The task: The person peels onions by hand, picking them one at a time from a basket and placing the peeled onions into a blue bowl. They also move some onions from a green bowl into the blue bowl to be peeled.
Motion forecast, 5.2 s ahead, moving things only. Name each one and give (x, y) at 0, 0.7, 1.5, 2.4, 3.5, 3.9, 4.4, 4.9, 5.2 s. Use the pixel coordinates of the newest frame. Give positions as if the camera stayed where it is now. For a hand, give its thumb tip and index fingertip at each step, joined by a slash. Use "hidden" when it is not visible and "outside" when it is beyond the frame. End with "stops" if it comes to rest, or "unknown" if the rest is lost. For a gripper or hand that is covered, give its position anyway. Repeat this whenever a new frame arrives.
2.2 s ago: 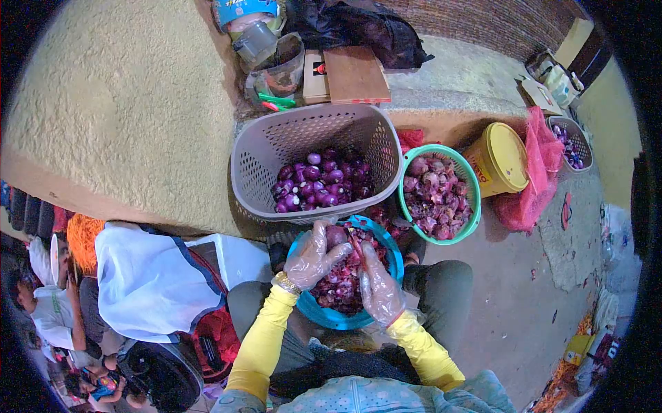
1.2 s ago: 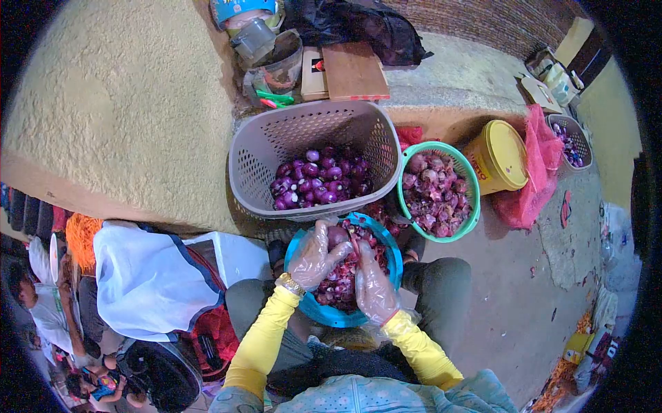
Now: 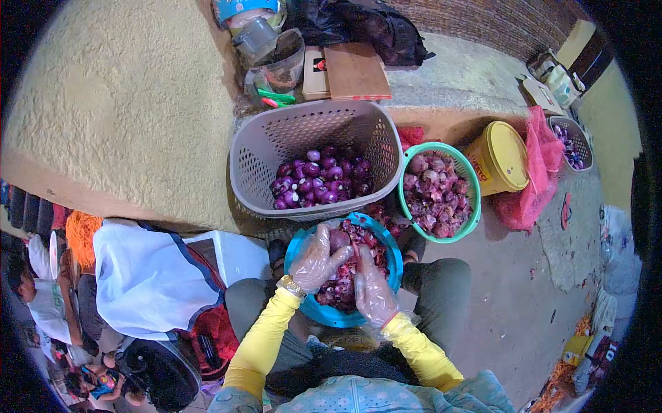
red onion: (338, 241) (337, 240) (322, 233) (310, 218) (316, 207) (325, 207) (326, 213) stops
small knife with pink handle: (356, 250) (356, 250) (362, 260) (354, 197) (345, 201) stops
left hand: (350, 250)/(332, 226) (348, 248)/(330, 227) (332, 242)/(315, 220) (297, 204)/(307, 199) (303, 182)/(324, 180) (313, 186)/(337, 187) (319, 188)/(341, 194) (330, 199)/(341, 191) (330, 207)/(327, 188)
right hand: (360, 276)/(365, 247) (359, 277)/(362, 248) (362, 276)/(368, 250) (361, 208)/(352, 217) (330, 227)/(350, 204) (332, 223)/(352, 200) (333, 231)/(353, 207) stops

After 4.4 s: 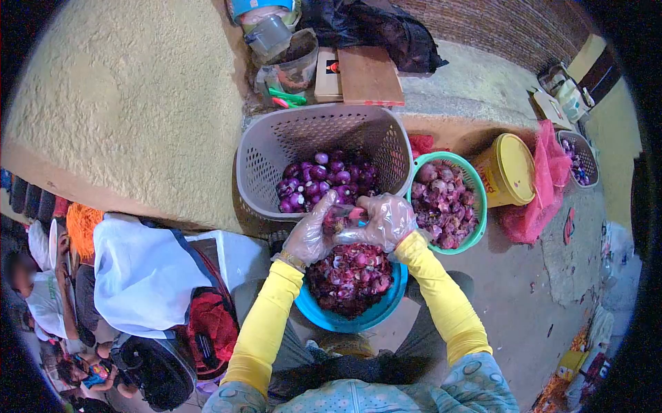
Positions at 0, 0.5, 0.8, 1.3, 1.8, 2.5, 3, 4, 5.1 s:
red onion: (334, 220) (336, 221) (334, 220) (334, 219) (334, 220) (331, 223) (329, 219) (319, 219) (324, 218)
small knife with pink handle: (355, 215) (356, 215) (355, 213) (354, 212) (353, 214) (351, 219) (349, 218) (341, 220) (343, 220)
left hand: (328, 194)/(350, 201) (339, 206)/(349, 198) (338, 213)/(335, 193) (324, 192)/(341, 194) (324, 196)/(338, 199) (329, 196)/(337, 201) (320, 186)/(334, 189) (293, 191)/(311, 203) (301, 187)/(325, 195)
right hand: (340, 239)/(362, 215) (341, 240)/(362, 215) (337, 239)/(360, 213) (336, 238)/(358, 213) (337, 238)/(358, 217) (335, 240)/(353, 221) (334, 236)/(347, 213) (322, 236)/(338, 222) (323, 236)/(340, 220)

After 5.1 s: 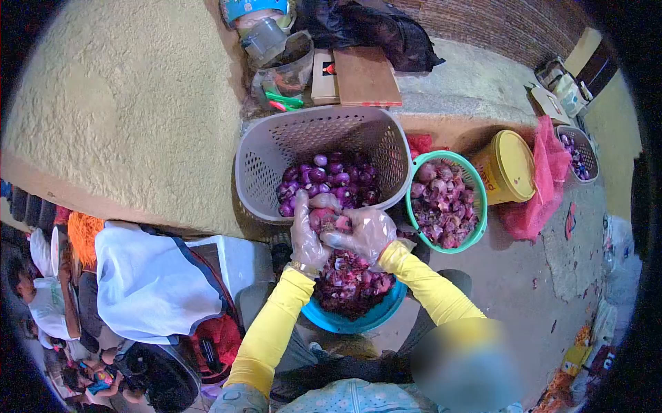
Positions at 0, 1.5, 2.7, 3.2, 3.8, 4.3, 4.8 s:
right hand: (322, 239)/(339, 223) (326, 235)/(334, 208) (328, 235)/(339, 211) (320, 232)/(334, 227) (317, 233)/(336, 231) (318, 241)/(329, 210) (320, 230)/(326, 204)

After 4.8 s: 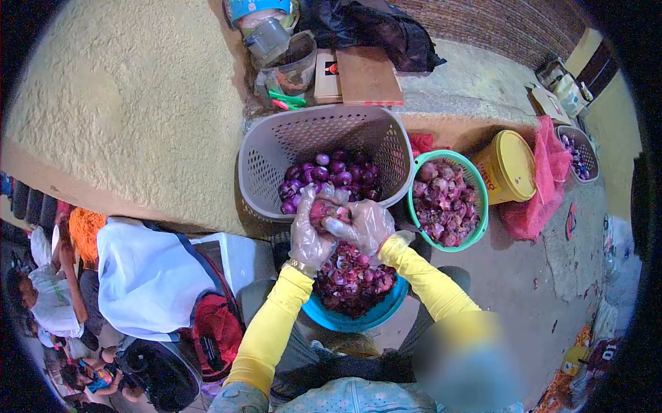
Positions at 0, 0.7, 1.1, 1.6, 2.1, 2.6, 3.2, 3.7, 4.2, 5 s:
red onion: (324, 214) (320, 213) (327, 219) (302, 210) (310, 200) (331, 219) (333, 220) (332, 219) (316, 210) (315, 212)
small knife with pink handle: (342, 213) (339, 217) (346, 221) (351, 242) (360, 210) (361, 211) (357, 215) (355, 223) (352, 243) (353, 244)
left hand: (306, 188)/(324, 187) (303, 192)/(314, 191) (319, 194)/(330, 196) (287, 189)/(303, 186) (294, 187)/(308, 182) (321, 192)/(339, 190) (322, 191)/(347, 196) (323, 201)/(334, 199) (302, 188)/(312, 189) (298, 188)/(317, 191)
right hand: (324, 227)/(329, 201) (321, 226)/(339, 227) (330, 236)/(331, 205) (344, 266)/(365, 250) (349, 233)/(356, 222) (346, 237)/(364, 215) (342, 239)/(359, 217) (342, 234)/(355, 225) (344, 259)/(364, 249) (344, 271)/(361, 245)

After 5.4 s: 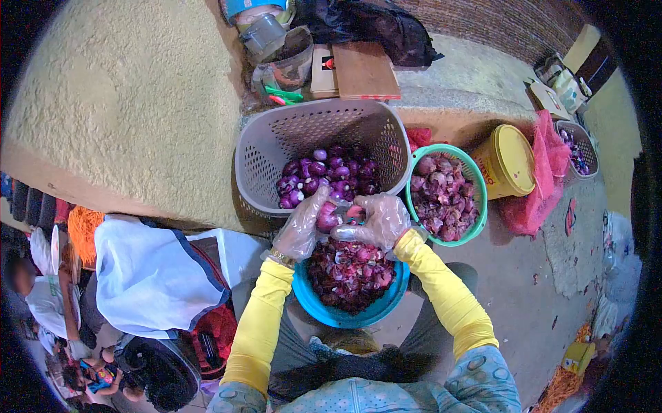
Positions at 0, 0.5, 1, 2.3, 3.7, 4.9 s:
red onion: (328, 217) (330, 217) (330, 217) (332, 207) (317, 201) (319, 199)
small knife with pink handle: (354, 212) (354, 214) (351, 221) (357, 203) (350, 233) (363, 190)
left hand: (320, 189)/(343, 202) (328, 193)/(345, 204) (321, 197)/(333, 204) (323, 191)/(337, 184) (305, 184)/(318, 179) (303, 180)/(326, 178)
right hand: (338, 236)/(355, 215) (336, 235)/(354, 219) (336, 234)/(348, 225) (339, 220)/(358, 206) (339, 253)/(360, 236) (346, 204)/(354, 206)

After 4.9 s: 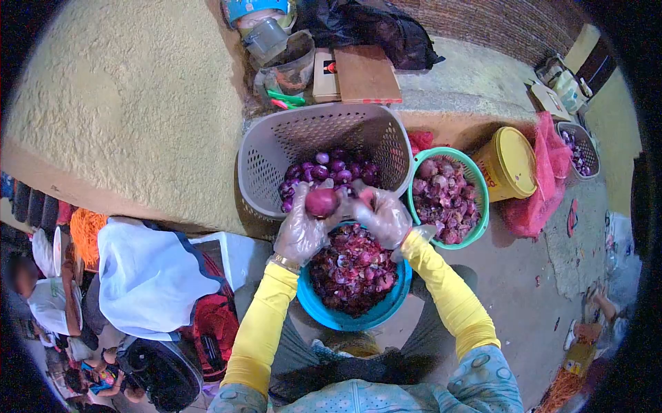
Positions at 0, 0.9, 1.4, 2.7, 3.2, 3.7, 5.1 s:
red onion: (322, 202) (331, 211) (331, 212) (337, 213) (332, 208) (333, 210) (324, 201)
small knife with pink handle: (365, 194) (360, 207) (360, 207) (363, 209) (365, 202) (361, 205) (356, 213)
left hand: (305, 184)/(328, 181) (312, 187)/(339, 192) (316, 189)/(341, 194) (327, 196)/(343, 194) (322, 194)/(334, 184) (328, 199)/(336, 185) (310, 187)/(327, 178)
right hand: (348, 208)/(356, 209) (343, 229)/(361, 210) (341, 226)/(359, 211) (348, 218)/(363, 220) (345, 222)/(364, 209) (345, 216)/(359, 210) (337, 235)/(354, 220)

